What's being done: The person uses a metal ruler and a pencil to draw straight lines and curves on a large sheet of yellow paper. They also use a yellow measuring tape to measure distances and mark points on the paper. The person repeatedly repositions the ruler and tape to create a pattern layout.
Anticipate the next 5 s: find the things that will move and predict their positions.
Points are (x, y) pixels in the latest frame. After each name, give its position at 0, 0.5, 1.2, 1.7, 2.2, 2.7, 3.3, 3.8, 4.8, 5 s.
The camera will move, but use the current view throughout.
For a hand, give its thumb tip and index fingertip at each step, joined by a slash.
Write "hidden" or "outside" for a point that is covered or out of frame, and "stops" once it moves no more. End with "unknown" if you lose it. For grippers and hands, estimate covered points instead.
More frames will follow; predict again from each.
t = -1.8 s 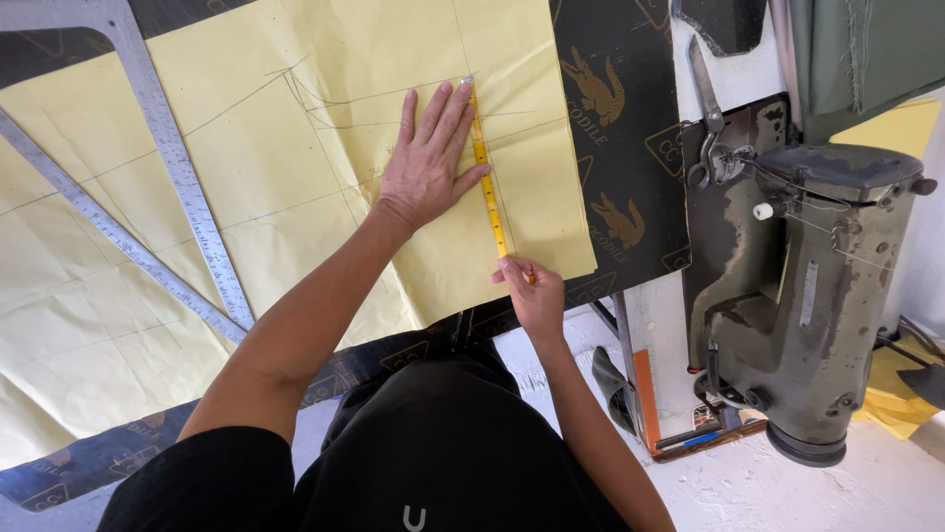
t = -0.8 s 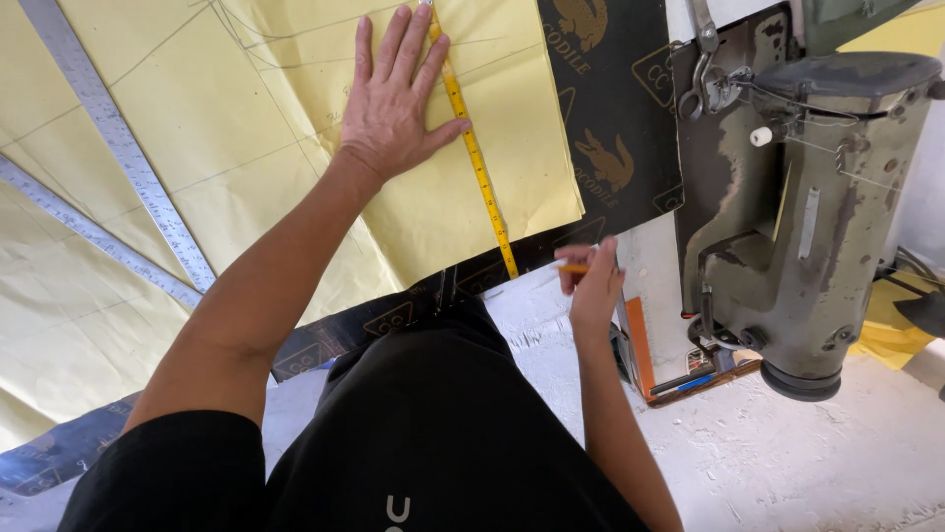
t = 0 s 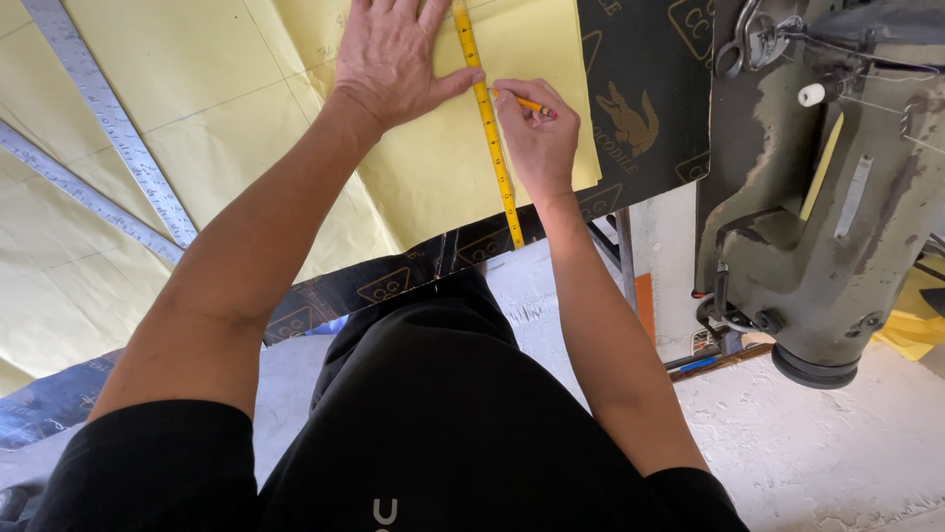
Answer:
yellow measuring tape: (486, 118) (487, 123) (487, 121) (485, 120) (484, 120) (485, 119) (488, 119) (487, 116) (463, 92) (452, 108)
orange pencil: (524, 102) (528, 123) (523, 101) (533, 120) (524, 122) (547, 108) (547, 104) (517, 80) (505, 178) (491, 191)
left hand: (487, 74)/outside (483, 77)/outside (480, 65)/outside (481, 75)/outside (479, 73)/outside (474, 55)/outside (481, 77)/outside (472, 56)/outside (457, 58)/(439, 35) (427, 32)/(447, 43)
right hand: (501, 96)/(491, 91) (506, 115)/(494, 113) (500, 96)/(493, 88) (507, 114)/(498, 113) (504, 115)/(495, 116) (524, 101)/(519, 93) (525, 96)/(518, 90) (496, 74)/(488, 66) (482, 172)/(487, 175) (459, 190)/(466, 196)

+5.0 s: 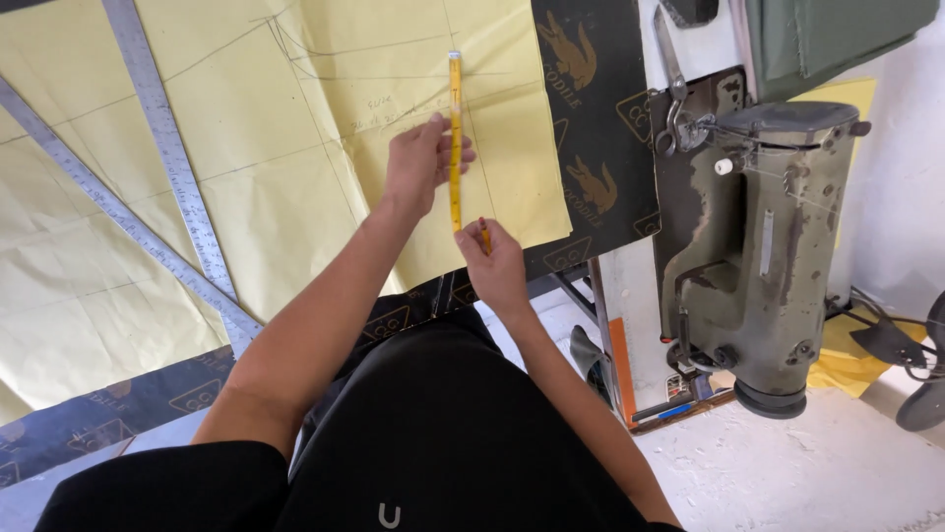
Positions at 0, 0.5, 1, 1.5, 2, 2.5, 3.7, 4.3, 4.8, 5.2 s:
yellow measuring tape: (455, 170) (441, 190) (433, 183) (434, 182) (435, 185) (437, 188) (490, 183) (493, 193) stops
orange pencil: (484, 235) (518, 177) (515, 76) (511, 78) (516, 79) (511, 78) (503, 179) (508, 315) (495, 332) (519, 323)
left hand: (439, 114)/(452, 123) (443, 68)/(433, 75) (443, 64)/(432, 76) (449, 66)/(434, 77) (454, 64)/(437, 76) (455, 65)/(436, 80) (493, 131)/(488, 103) (503, 166)/(494, 99) stops
right hand: (458, 234)/(463, 239) (510, 161)/(490, 185) (505, 69)/(499, 59) (502, 74)/(493, 64) (508, 73)/(499, 64) (503, 73)/(494, 65) (486, 174)/(472, 190) (496, 311)/(484, 324) (479, 322)/(476, 323) (530, 306)/(510, 307)

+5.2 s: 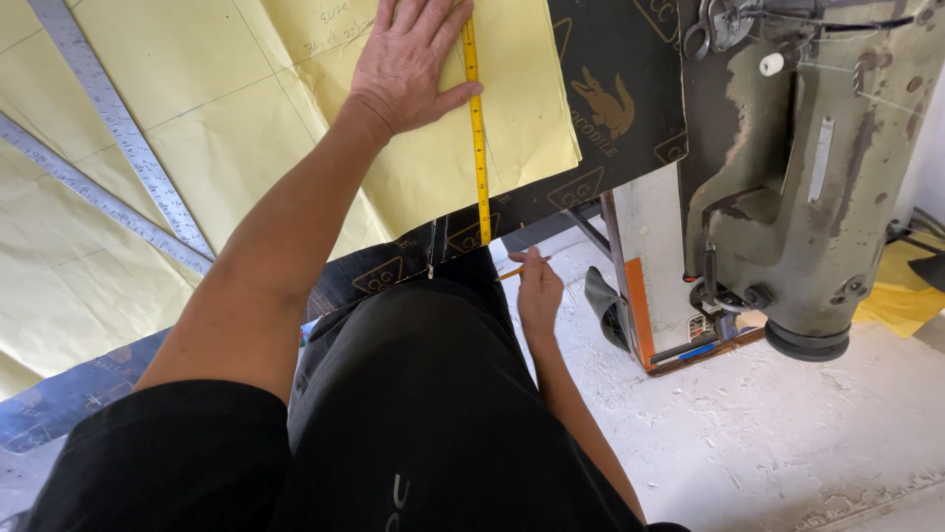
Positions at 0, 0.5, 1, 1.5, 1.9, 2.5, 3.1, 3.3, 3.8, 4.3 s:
yellow measuring tape: (477, 121) (471, 128) (473, 123) (473, 126) (473, 127) (475, 147) (477, 168) (467, 221) (498, 295) (569, 341)
orange pencil: (521, 269) (525, 147) (533, 140) (530, 139) (527, 136) (504, 173) (535, 228) (546, 276) (618, 312) hidden
left hand: (484, 85)/(467, 1) (473, 77)/(462, 6) (466, 65)/(473, 1) (474, 86)/(465, 3) (474, 96)/(456, 6) unknown
right hand: (532, 250)/(511, 252) (527, 149)/(515, 135) (536, 141)/(521, 130) (530, 137)/(517, 128) (527, 133)/(513, 126) (474, 169)/(489, 159) (506, 224)/(506, 222) (514, 279)/(510, 278) (584, 317)/(579, 325) (585, 345)/(577, 352)

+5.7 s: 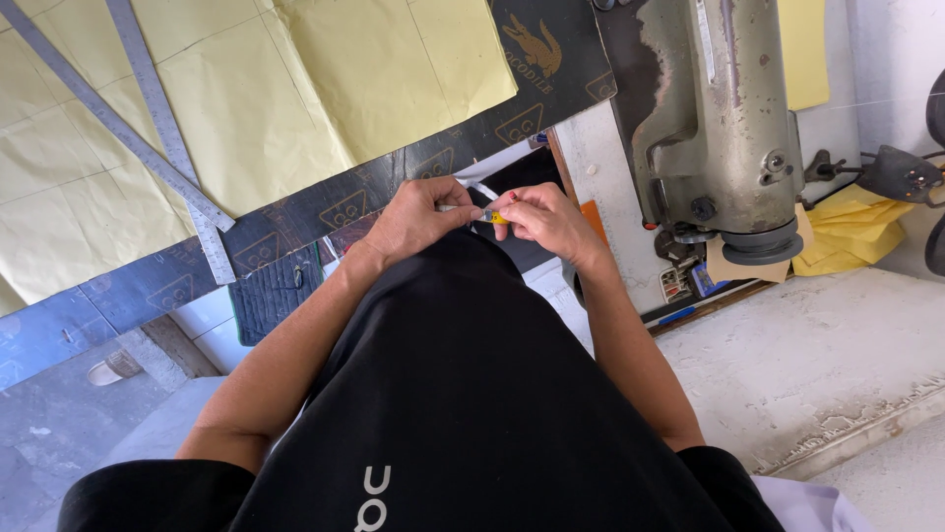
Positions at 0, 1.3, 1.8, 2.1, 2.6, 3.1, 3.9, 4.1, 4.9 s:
yellow measuring tape: (492, 216) (466, 201) (472, 196) (475, 193) (472, 193) (464, 197) (473, 178) (471, 174) (450, 140)
orange pencil: hidden (509, 197) (516, 192) (517, 190) (500, 190) (496, 191) (498, 203) (510, 190) (512, 159)
left hand: (474, 212)/(471, 207) (455, 191)/(457, 187) (448, 189)/(452, 186) (454, 188)/(457, 184) (461, 190)/(461, 182) (457, 196)/(455, 192) (457, 196)/(441, 206) (473, 184)/(465, 171) (417, 135)/(423, 131)
right hand: (499, 212)/(490, 225) (483, 207)/(479, 215) (491, 198)/(484, 205) (491, 197)/(483, 199) (478, 198)/(471, 204) (472, 198)/(468, 204) (468, 211)/(460, 201) (474, 190)/(476, 187) (482, 156)/(482, 164)

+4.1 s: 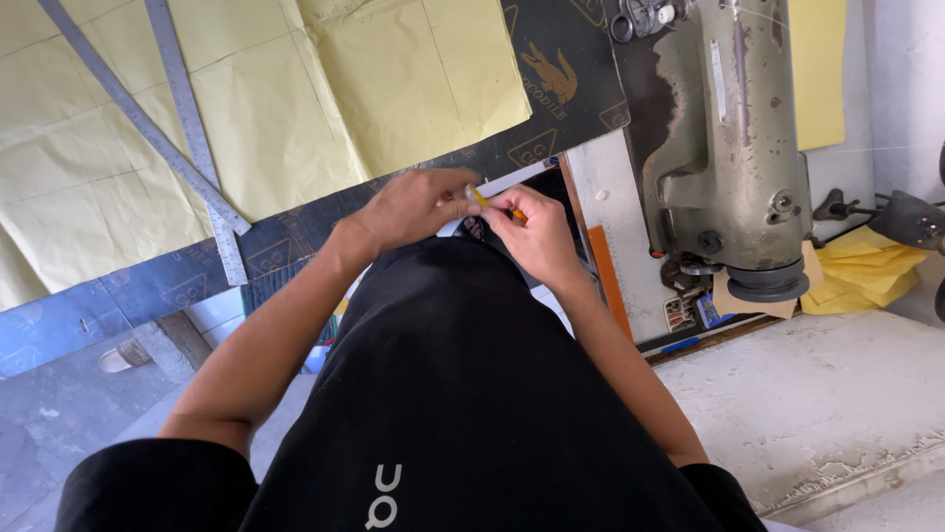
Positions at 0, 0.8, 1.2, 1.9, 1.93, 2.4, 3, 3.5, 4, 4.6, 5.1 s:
yellow measuring tape: (478, 198) (460, 163) (439, 89) (441, 57) (442, 58) (448, 75) (446, 69) (443, 69) (443, 72) (444, 75) (446, 96)
orange pencil: (515, 216) (520, 185) (475, 147) (466, 109) (467, 109) (480, 199) (503, 142) (473, 77) (480, 89) (477, 93) (489, 146)
left hand: (480, 208)/(474, 194) (429, 157)/(435, 153) (419, 17)/outside (446, 22)/outside (447, 22)/outside (450, 53)/outside (449, 51)/outside (448, 53)/outside (446, 55)/outside (446, 58)/outside (446, 39)/(437, 27)
right hand: (480, 214)/(483, 211) (491, 180)/(490, 188) (452, 139)/(446, 150) (447, 95)/(442, 105) (447, 96)/(444, 107) (461, 185)/(453, 200) (525, 126)/(497, 136) (459, 72)/(455, 73) (464, 84)/(460, 81) (464, 89)/(457, 89) (481, 133)/(469, 123)

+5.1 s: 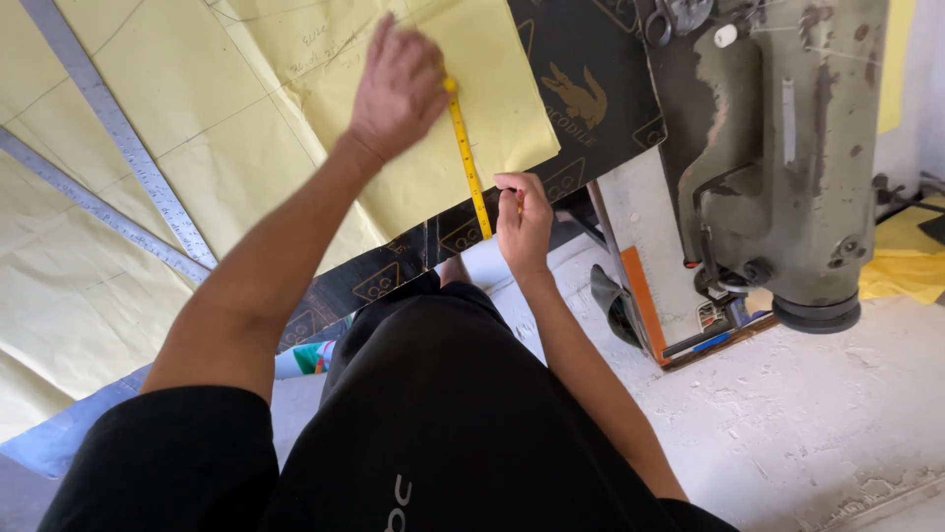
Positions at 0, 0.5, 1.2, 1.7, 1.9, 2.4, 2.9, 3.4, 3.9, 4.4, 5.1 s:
yellow measuring tape: (465, 152) (464, 129) (453, 98) (463, 117) (463, 118) (459, 117) (454, 107) (454, 105) (480, 211) (395, 268) (246, 147)
orange pencil: (520, 204) (502, 189) (490, 166) (504, 215) (502, 216) (514, 113) (478, 67) (478, 66) (473, 204) (469, 307) (327, 233)
left hand: (458, 87)/(446, 72) (420, 40)/(437, 61) (451, 51)/(437, 10) (474, 103)/(436, 14) (475, 113)/(436, 13) (472, 116)/(430, 11) (468, 115)/(429, 9) (469, 111)/(429, 8) (479, 168)/(474, 162) (345, 211)/(333, 188) (215, 92)/(185, 42)
right hand: (509, 190)/(495, 179) (480, 180)/(469, 188) (470, 151)/(457, 170) (489, 205)/(482, 230) (485, 209)/(482, 233) (525, 94)/(496, 110) (459, 62)/(451, 58) (460, 60)/(450, 58) (517, 177)/(495, 174) (440, 311)/(439, 316) (299, 225)/(300, 242)

